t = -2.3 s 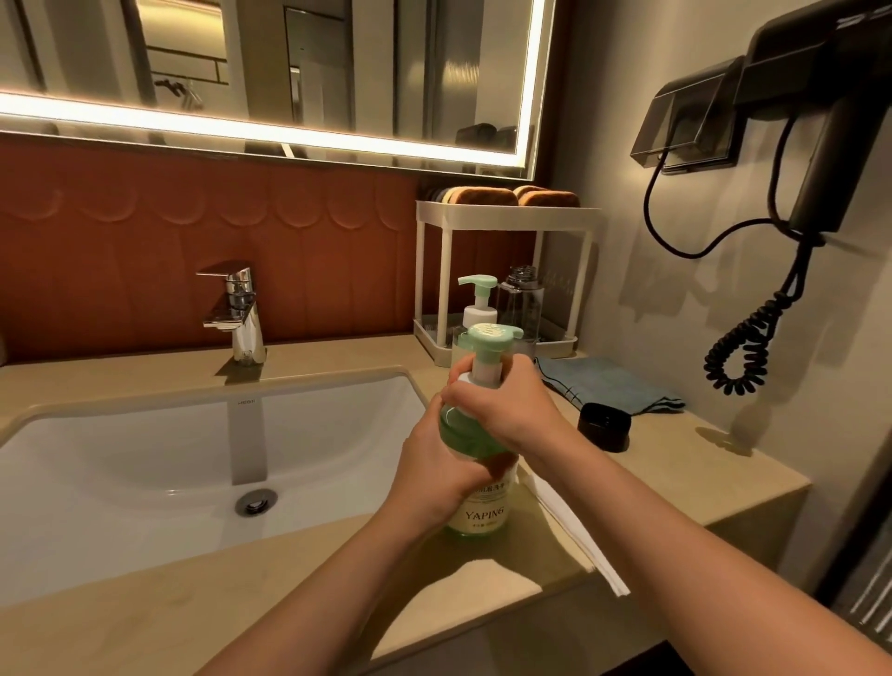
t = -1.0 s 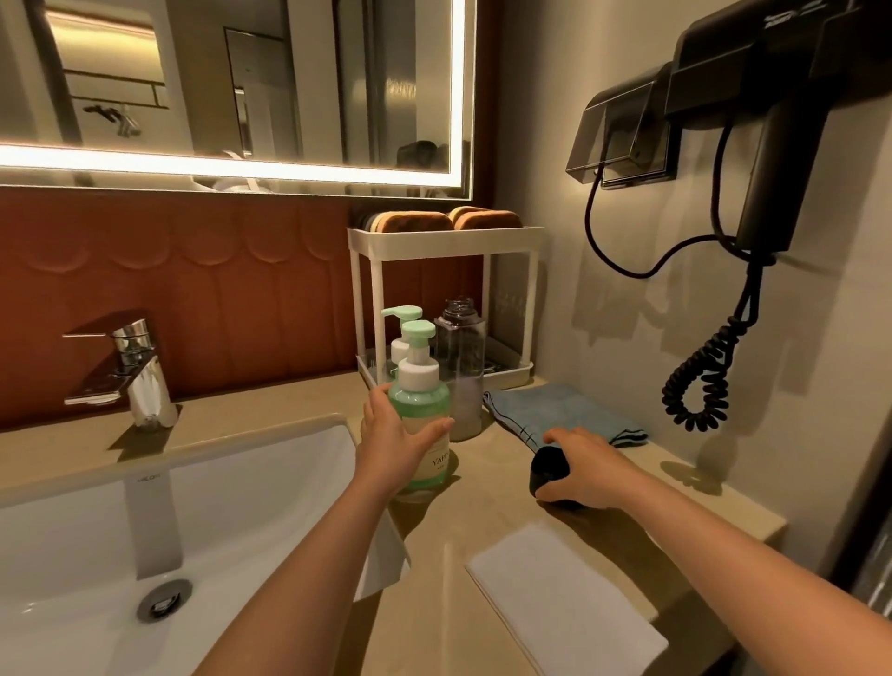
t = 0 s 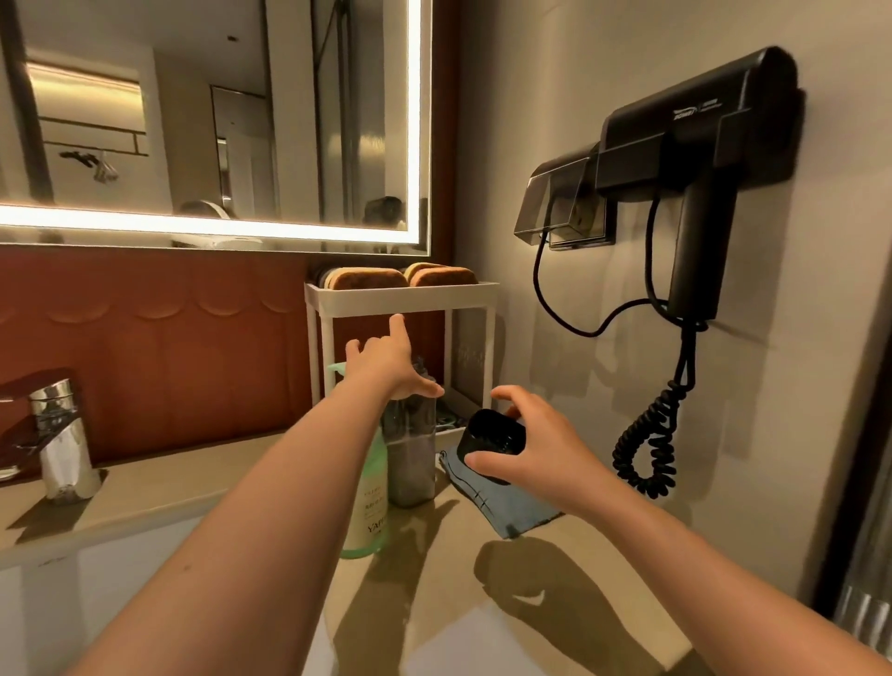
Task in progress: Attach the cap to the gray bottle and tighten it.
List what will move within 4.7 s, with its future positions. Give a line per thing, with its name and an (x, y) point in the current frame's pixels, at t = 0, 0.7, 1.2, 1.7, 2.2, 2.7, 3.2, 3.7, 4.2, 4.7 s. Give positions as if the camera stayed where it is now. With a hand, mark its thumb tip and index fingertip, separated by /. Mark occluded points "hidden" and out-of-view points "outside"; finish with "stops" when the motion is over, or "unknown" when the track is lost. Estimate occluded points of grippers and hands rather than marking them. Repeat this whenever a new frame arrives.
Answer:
gray translucent bottle: (411, 443) (440, 393) (351, 553) outside (301, 664) (299, 667) (296, 670) (303, 664) (308, 660) (314, 657)
black bottle cap: (491, 443) (520, 437) (491, 497) (423, 553) (384, 506) (266, 512) (264, 513) (257, 517) stops
left hand: (443, 386)/(399, 313) (466, 365)/(432, 310) (412, 473)/(386, 394) (358, 576)/(328, 469) (379, 595)/(335, 505) (377, 581)/(329, 500) (378, 583)/(322, 488) (351, 627)/(346, 497) (349, 621)/(354, 498) (349, 619)/(350, 499)
right hand: (459, 450)/(481, 383) (486, 439)/(511, 377) (459, 505)/(477, 453) (399, 551)/(437, 462) (367, 524)/(386, 390) (280, 526)/(275, 378) (266, 514)/(253, 421) (276, 523)/(232, 446) (282, 520)/(232, 446) (247, 533)/(235, 453)

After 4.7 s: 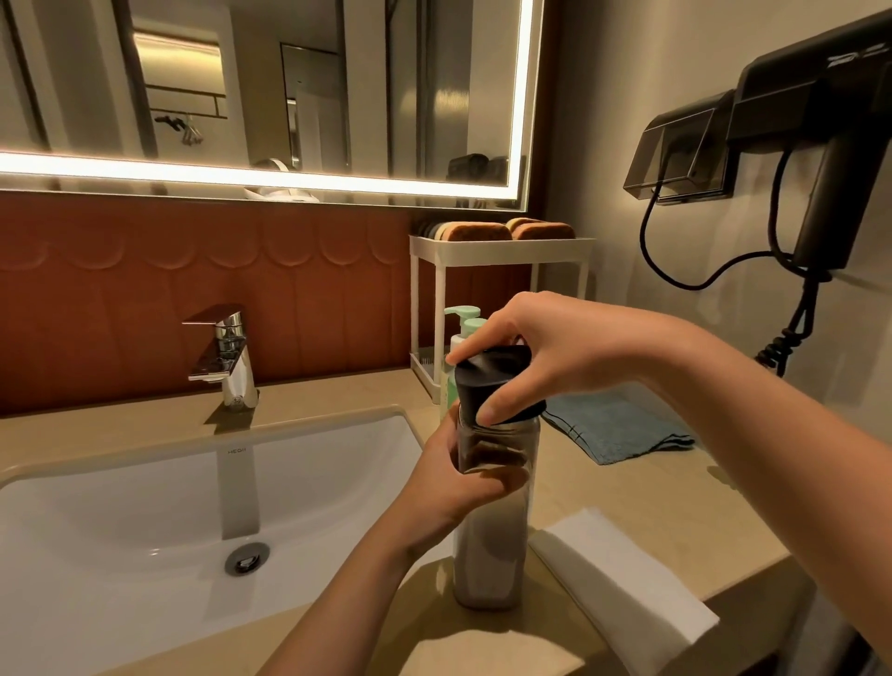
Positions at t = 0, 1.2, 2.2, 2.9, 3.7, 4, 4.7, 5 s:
mint green pump head: (474, 328) (474, 328) (474, 328) (474, 328) (474, 328) (474, 328) (481, 343) (479, 345)
gray translucent bottle: (493, 507) (495, 506) (495, 508) (496, 514) (498, 517) (503, 515) (550, 386) (535, 384)
black bottle cap: (498, 383) (502, 392) (499, 398) (496, 399) (501, 401) (506, 405) (559, 305) (540, 312)
left hand: (520, 484)/(501, 406) (536, 478)/(498, 394) (535, 460)/(495, 393) (534, 461)/(507, 407) (546, 475)/(500, 402) (544, 477)/(496, 404) (508, 379)/(472, 339) (500, 384)/(477, 343)
right hand: (465, 407)/(434, 357) (475, 382)/(444, 356) (410, 362)/(504, 377) (413, 389)/(487, 356) (428, 404)/(453, 363) (454, 434)/(462, 375) (519, 321)/(548, 304) (510, 324)/(537, 313)

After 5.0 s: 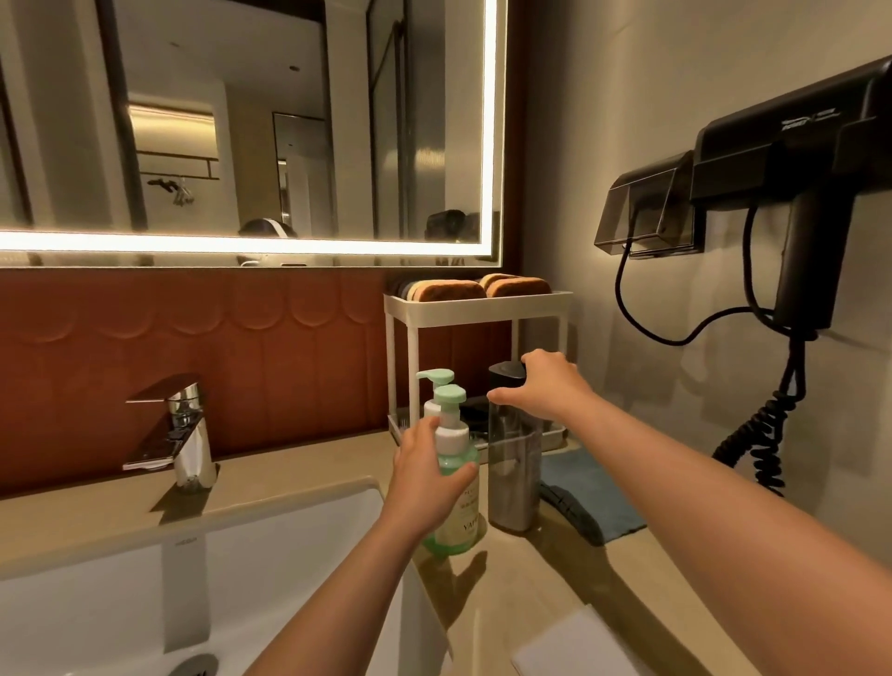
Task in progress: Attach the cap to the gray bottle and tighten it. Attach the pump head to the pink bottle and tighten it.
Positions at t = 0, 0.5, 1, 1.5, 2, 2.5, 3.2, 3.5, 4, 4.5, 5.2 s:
gray translucent bottle: (514, 457) (503, 457) (491, 476) (491, 476) hidden hidden hidden hidden hidden hidden hidden
black bottle cap: (514, 379) (501, 382) (486, 410) (486, 410) hidden hidden hidden hidden hidden hidden hidden
left hand: (476, 459)/(450, 413) (467, 456)/(442, 410) (412, 457)/(407, 437) outside unknown
right hand: (484, 391)/(514, 376) (473, 387)/(507, 349) (450, 413)/(463, 383) outside/(139, 663) unknown

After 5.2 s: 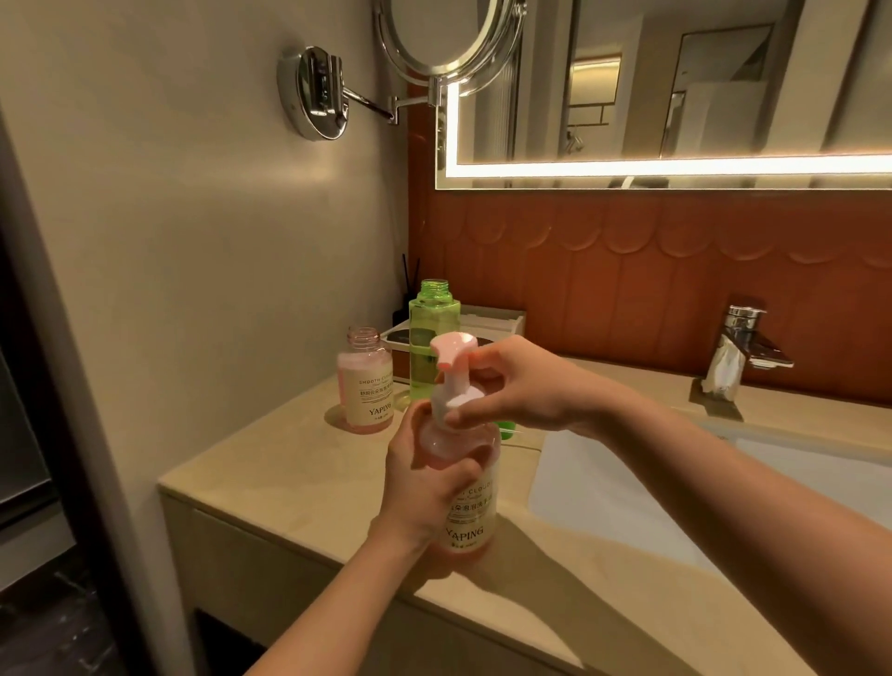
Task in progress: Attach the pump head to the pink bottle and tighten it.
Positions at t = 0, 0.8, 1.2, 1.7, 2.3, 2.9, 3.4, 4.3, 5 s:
pink soap bottle: (460, 485) (462, 489) (463, 489) (464, 491) (470, 490) (470, 490) (479, 493) (464, 506) (294, 436)
pink pump head: (454, 379) (463, 383) (466, 379) (464, 387) (468, 387) (474, 384) (479, 382) (464, 399) (286, 350)
left hand: (484, 468)/(462, 406) (492, 459)/(464, 402) (487, 467)/(464, 405) (495, 464)/(467, 405) (497, 466)/(469, 406) (502, 467)/(473, 409) (496, 483)/(506, 408) (499, 497)/(473, 410) (328, 410)/(290, 375)
right hand: (437, 417)/(430, 390) (449, 397)/(427, 388) (406, 407)/(430, 393) (445, 409)/(448, 385) (460, 392)/(435, 385) (416, 396)/(431, 368) (431, 420)/(425, 407) (449, 402)/(428, 395) (456, 444)/(459, 413)

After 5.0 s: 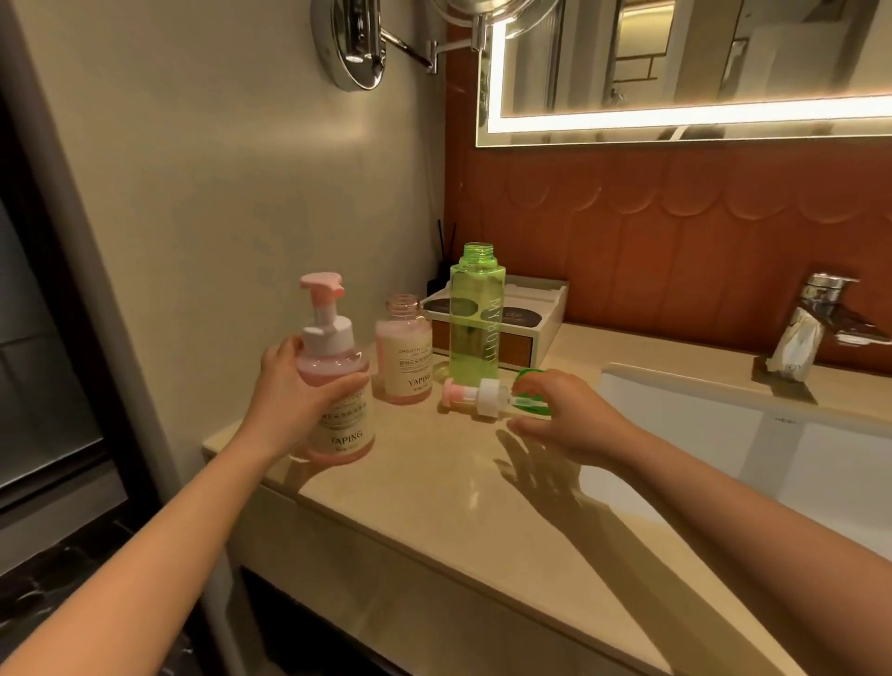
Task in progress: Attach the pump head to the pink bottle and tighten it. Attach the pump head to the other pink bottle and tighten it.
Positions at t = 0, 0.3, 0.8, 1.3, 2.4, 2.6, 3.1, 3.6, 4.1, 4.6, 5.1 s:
pink soap bottle: (334, 404) (323, 383) (324, 369) stops
pink pump head: (326, 315) (313, 301) (317, 293) stops
pink soap bottle: (404, 351) (404, 351) (404, 351) (407, 350) (426, 400) (459, 425) (525, 444) (528, 450) stops
pink pump head: (478, 397) (471, 391) (468, 380) (523, 306) (643, 274) (669, 257) (670, 249) (560, 335) (550, 337) (566, 347) (560, 346)
left hand: (370, 379)/(330, 341) (353, 355)/(310, 326) (364, 345)/(276, 311) (443, 322)/(373, 274) (462, 377)/(425, 334) (517, 407)/(459, 350) (584, 423)/(524, 370) (581, 420)/(520, 361) (572, 424)/(518, 367) stops
right hand: (503, 418)/(505, 385) (475, 407)/(480, 364) (471, 404)/(479, 377) (504, 336)/(517, 320) (608, 279)/(613, 295) (626, 260)/(632, 266) (582, 286)/(587, 256) (510, 376)/(504, 344) (474, 369)/(499, 332) (518, 352)/(495, 342) (488, 340)/(499, 321)

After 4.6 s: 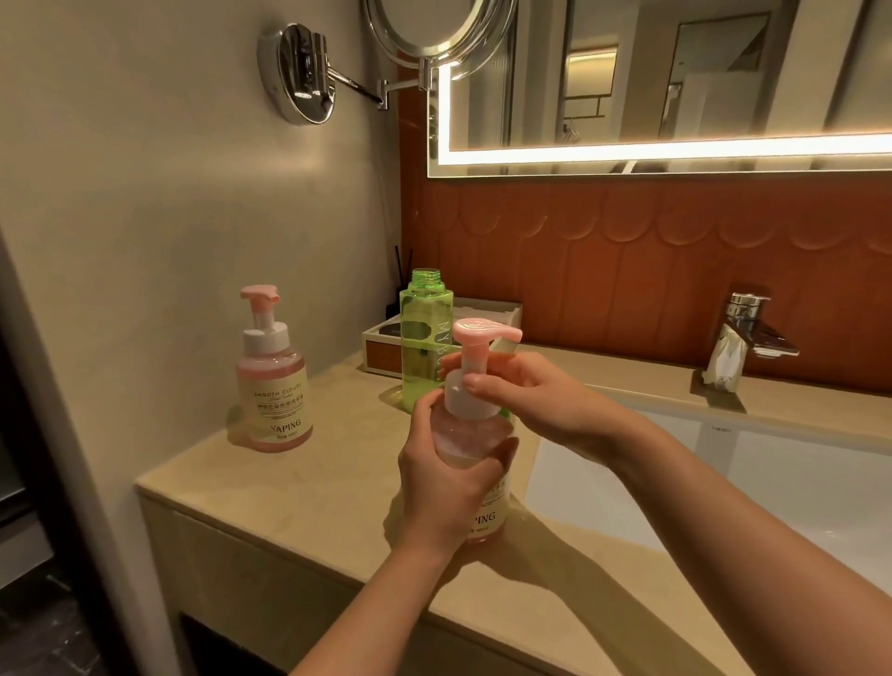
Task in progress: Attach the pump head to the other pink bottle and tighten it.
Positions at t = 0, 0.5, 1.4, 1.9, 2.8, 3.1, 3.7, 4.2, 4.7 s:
pink soap bottle: (471, 474) (473, 474) (473, 474) (477, 476) (467, 491) (466, 495) (407, 460) (357, 393) (358, 381)
pink pump head: (474, 368) (477, 365) (475, 368) (480, 369) (474, 374) (472, 374) (405, 356) (350, 316) (351, 310)
left hand: (515, 443)/(463, 387) (512, 445)/(461, 386) (513, 444)/(461, 386) (517, 446)/(470, 388) (487, 480)/(492, 414) (482, 484)/(479, 416) (444, 430)/(409, 376) (386, 366)/(332, 336) (385, 344)/(316, 299)
right hand: (453, 373)/(433, 365) (426, 363)/(439, 344) (434, 385)/(456, 343) (460, 385)/(442, 375) (422, 410)/(427, 395) (419, 402)/(428, 386) (484, 381)/(477, 364) (505, 404)/(500, 383) (465, 423)/(492, 370)

